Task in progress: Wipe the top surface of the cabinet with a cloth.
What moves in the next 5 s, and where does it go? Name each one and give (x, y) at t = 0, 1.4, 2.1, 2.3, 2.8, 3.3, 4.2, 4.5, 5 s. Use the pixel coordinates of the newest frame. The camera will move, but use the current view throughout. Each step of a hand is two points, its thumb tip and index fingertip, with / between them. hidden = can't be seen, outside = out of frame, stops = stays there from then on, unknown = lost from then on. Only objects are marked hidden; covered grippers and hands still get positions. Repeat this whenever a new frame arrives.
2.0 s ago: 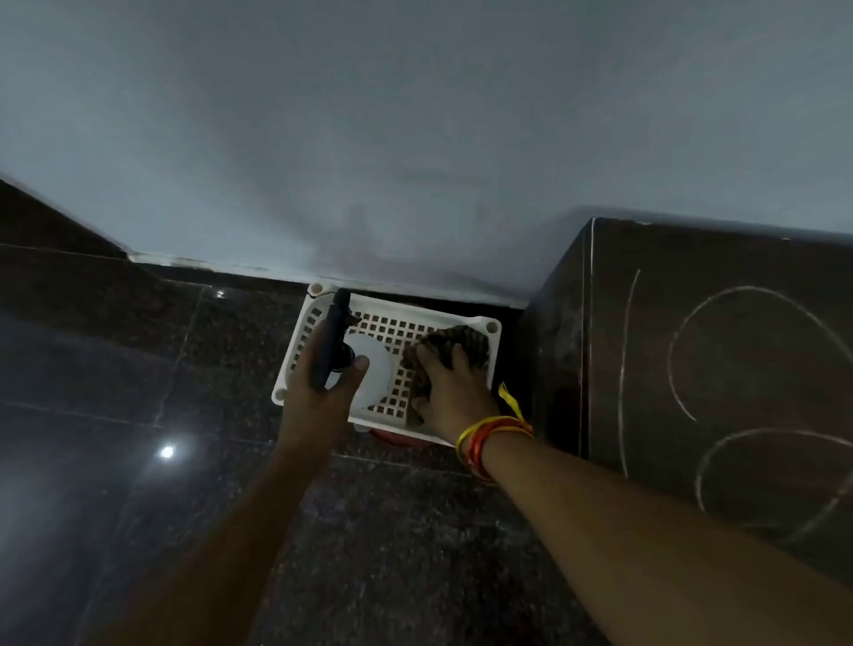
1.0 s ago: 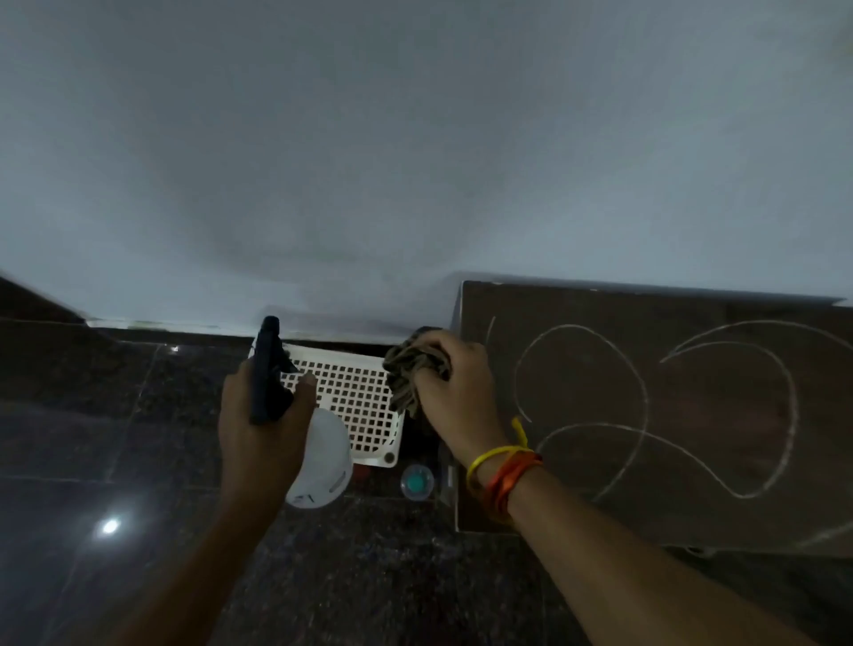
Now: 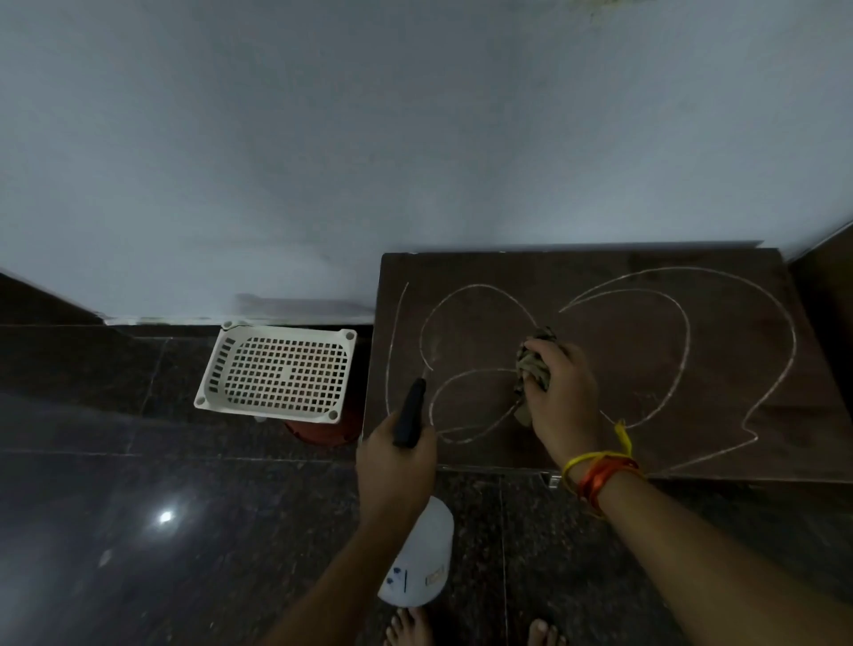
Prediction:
white spray bottle with black trigger: (418, 530) (399, 490) (362, 446) (357, 446) (342, 459) (339, 452) (330, 452) (320, 462) (334, 503)
dark checked cloth: (532, 373) (501, 373) (427, 281) (414, 328) (416, 314) (405, 265) (387, 310) (386, 318) (396, 395)
left hand: (424, 427)/(425, 441) (405, 386)/(403, 405) (369, 353)/(364, 376) (367, 355)/(363, 376) (354, 358)/(355, 379) (350, 355)/(349, 376) (342, 360)/(339, 385) (329, 366)/(328, 388) (338, 397)/(341, 415)
right hand: (529, 376)/(528, 339) (479, 393)/(501, 341) (410, 308)/(417, 276) (403, 360)/(406, 331) (398, 347)/(403, 312) (392, 294)/(399, 265) (376, 339)/(380, 312) (372, 351)/(375, 319) (389, 436)/(388, 398)

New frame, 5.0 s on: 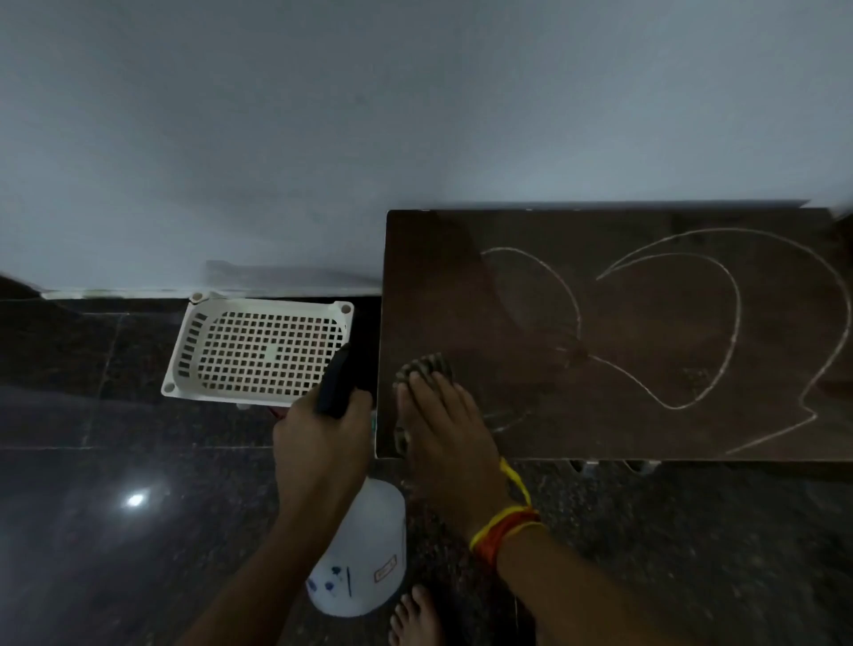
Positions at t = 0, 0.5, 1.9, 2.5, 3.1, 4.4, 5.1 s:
white spray bottle with black trigger: (363, 525) (371, 550) (423, 462) (421, 429) (430, 440) (399, 521) (396, 503)
dark checked cloth: (420, 382) (473, 364) (509, 258) (441, 219) (498, 262) (475, 358) (449, 296)
left hand: (358, 391)/(363, 413) (367, 410)/(373, 435) (425, 335)/(428, 362) (419, 317)/(418, 345) (429, 316)/(431, 341) (394, 381)/(398, 404) (399, 372)/(397, 399)
right hand: (414, 431)/(410, 387) (456, 406)/(459, 358) (487, 288)/(499, 252) (417, 255)/(420, 218) (482, 297)/(485, 261) (455, 398)/(459, 354) (429, 332)/(437, 294)

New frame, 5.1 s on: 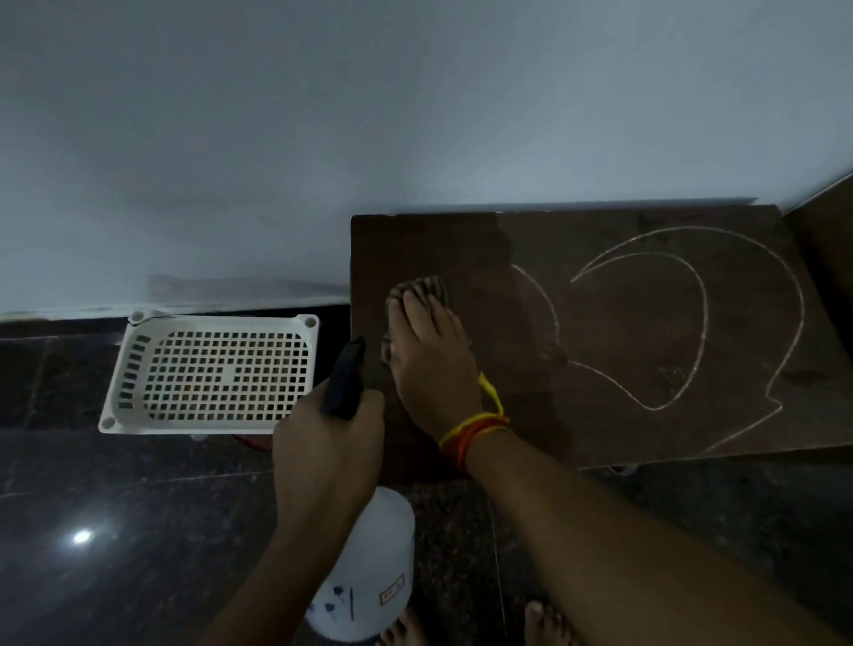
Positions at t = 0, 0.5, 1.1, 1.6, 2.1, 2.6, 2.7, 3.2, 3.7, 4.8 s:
white spray bottle with black trigger: (371, 538) (428, 556) (573, 575) (618, 548) (623, 533) (667, 474) (682, 495) (670, 603) outside (584, 530)
dark checked cloth: (416, 301) (467, 337) (522, 417) (672, 332) (701, 308) (738, 311) (749, 305) (754, 317) (719, 338) (582, 305)
left hand: (366, 389)/(365, 419) (412, 403)/(415, 430) (537, 416)/(543, 446) (594, 397)/(599, 421) (603, 383)/(611, 409) (665, 314)/(675, 344) (675, 334)/(686, 366) (646, 451)/(658, 488) (656, 501)/(660, 534) (548, 415)/(560, 440)
right hand: (397, 340)/(402, 300) (452, 378)/(455, 335) (516, 481)/(511, 433) (668, 365)/(669, 323) (694, 335)/(697, 295) (734, 344)/(736, 303) (744, 335)/(747, 296) (746, 347)/(751, 304) (715, 365)/(715, 324) (563, 349)/(564, 307)

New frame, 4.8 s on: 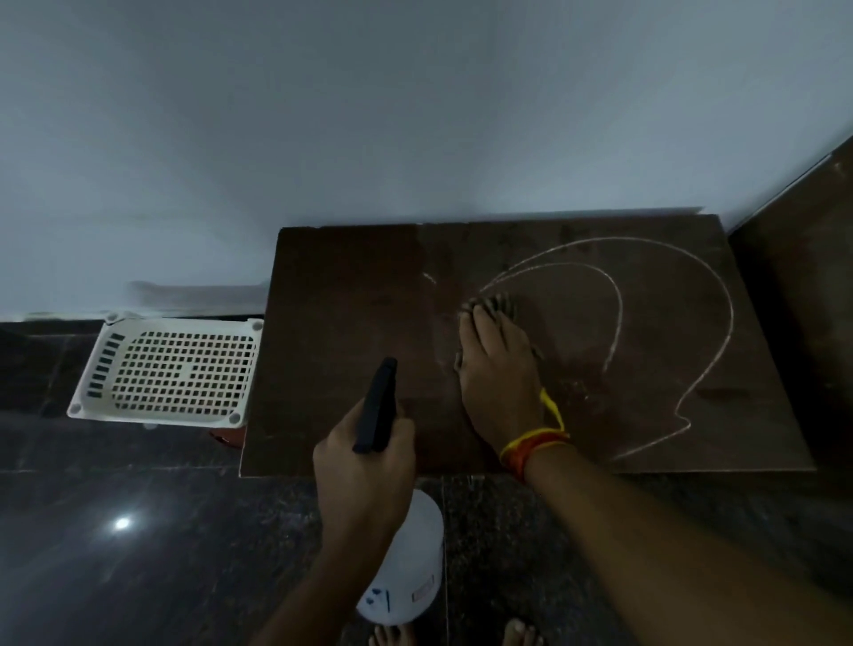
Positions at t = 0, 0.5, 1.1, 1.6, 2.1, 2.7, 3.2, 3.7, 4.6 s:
white spray bottle with black trigger: (408, 535) (374, 548) (355, 488) (354, 436) (359, 396) (378, 412) (372, 421) (391, 436) (459, 513)
dark checked cloth: (486, 317) (459, 339) (457, 332) (450, 284) (426, 240) (492, 263) (418, 249) (490, 336) (538, 327)
left hand: (400, 421)/(400, 445) (378, 418)/(374, 443) (364, 360)/(361, 383) (370, 318)/(367, 338) (373, 286)/(371, 296) (390, 299)/(390, 317) (383, 307)/(381, 320) (393, 314)/(394, 328) (457, 366)/(459, 387)
right hand: (465, 360)/(471, 319) (437, 383)/(445, 337) (433, 375)/(442, 333) (428, 319)/(439, 286) (402, 273)/(410, 240) (468, 293)/(478, 264) (396, 283)/(399, 251) (472, 381)/(475, 340) (513, 369)/(525, 326)

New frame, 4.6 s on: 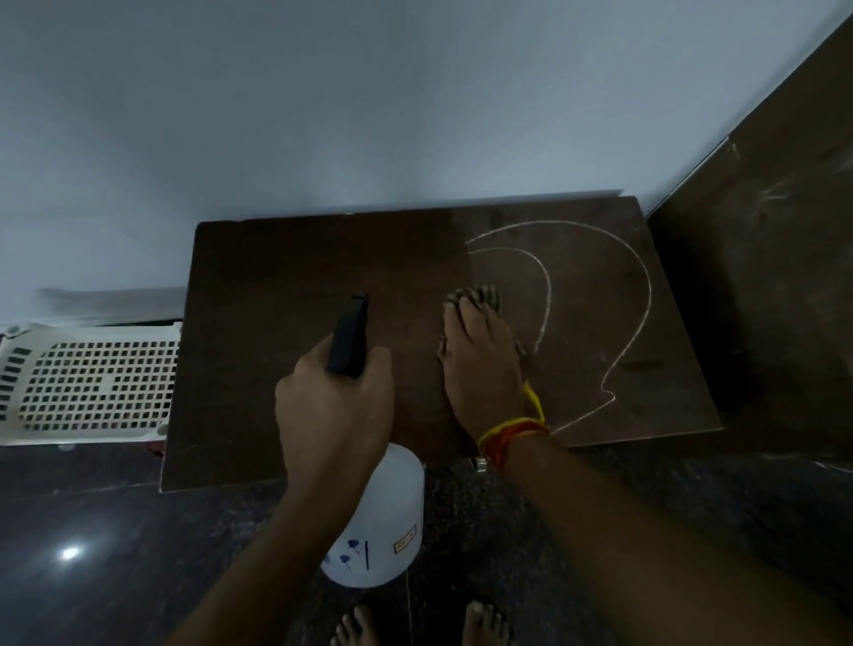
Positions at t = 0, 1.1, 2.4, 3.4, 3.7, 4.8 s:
white spray bottle with black trigger: (381, 495) (405, 421) (496, 525) (602, 531) (615, 522) (652, 620)
dark checked cloth: (471, 309) (441, 207) (507, 409) (690, 344) (693, 329) (709, 326)
left hand: (377, 350)/(378, 371) (399, 304)/(398, 325) (473, 377)/(472, 400) (593, 385)/(598, 415) (594, 380)/(602, 407) (637, 475)/(654, 501)
right hand: (449, 352)/(458, 309) (419, 239)/(426, 202) (491, 470)/(489, 421) (678, 376)/(682, 337) (686, 356)/(682, 317) (703, 352)/(700, 315)

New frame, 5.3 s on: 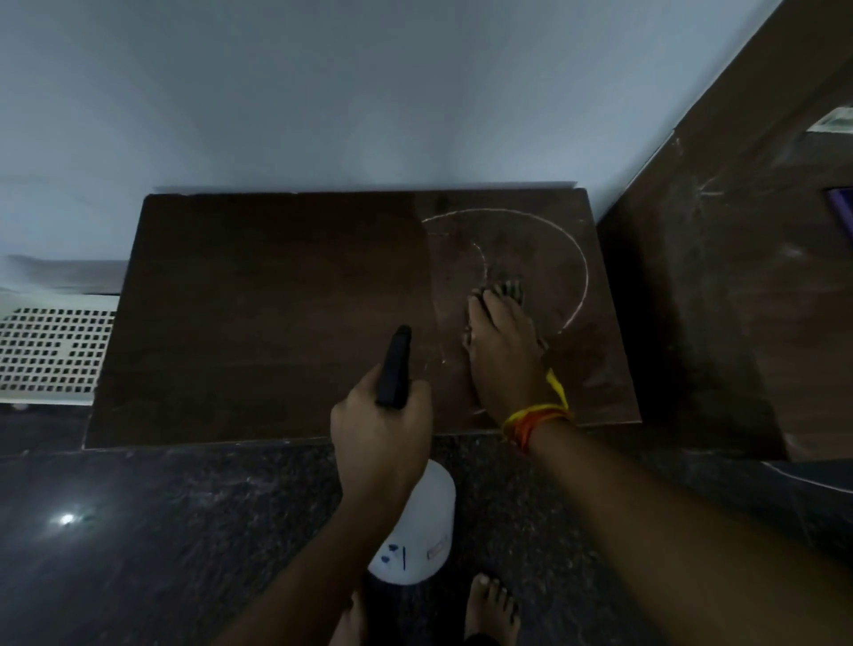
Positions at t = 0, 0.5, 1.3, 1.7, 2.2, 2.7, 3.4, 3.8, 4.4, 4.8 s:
white spray bottle with black trigger: (418, 503) (389, 469) (369, 425) (374, 394) (362, 356) (375, 350) (418, 353) (422, 360) (434, 380) (449, 414)
dark checked cloth: (497, 304) (473, 308) (451, 293) (446, 222) (424, 192) (457, 193) (525, 196) (561, 198) (555, 242) (530, 244)
left hand: (414, 384)/(407, 414) (387, 348)/(384, 374) (376, 305)/(373, 324) (379, 277)/(378, 290) (372, 244)/(371, 261) (382, 239)/(381, 255) (419, 243)/(419, 261) (421, 249)/(424, 264) (428, 261)/(430, 279) (449, 285)/(450, 309)
right hand: (472, 339)/(479, 300) (445, 353)/(455, 310) (427, 332)/(434, 291) (421, 252)/(432, 220) (399, 220)/(407, 187) (432, 225)/(441, 194) (505, 218)/(511, 188) (540, 223)/(548, 194) (529, 274)/(539, 239) (510, 268)/(514, 236)

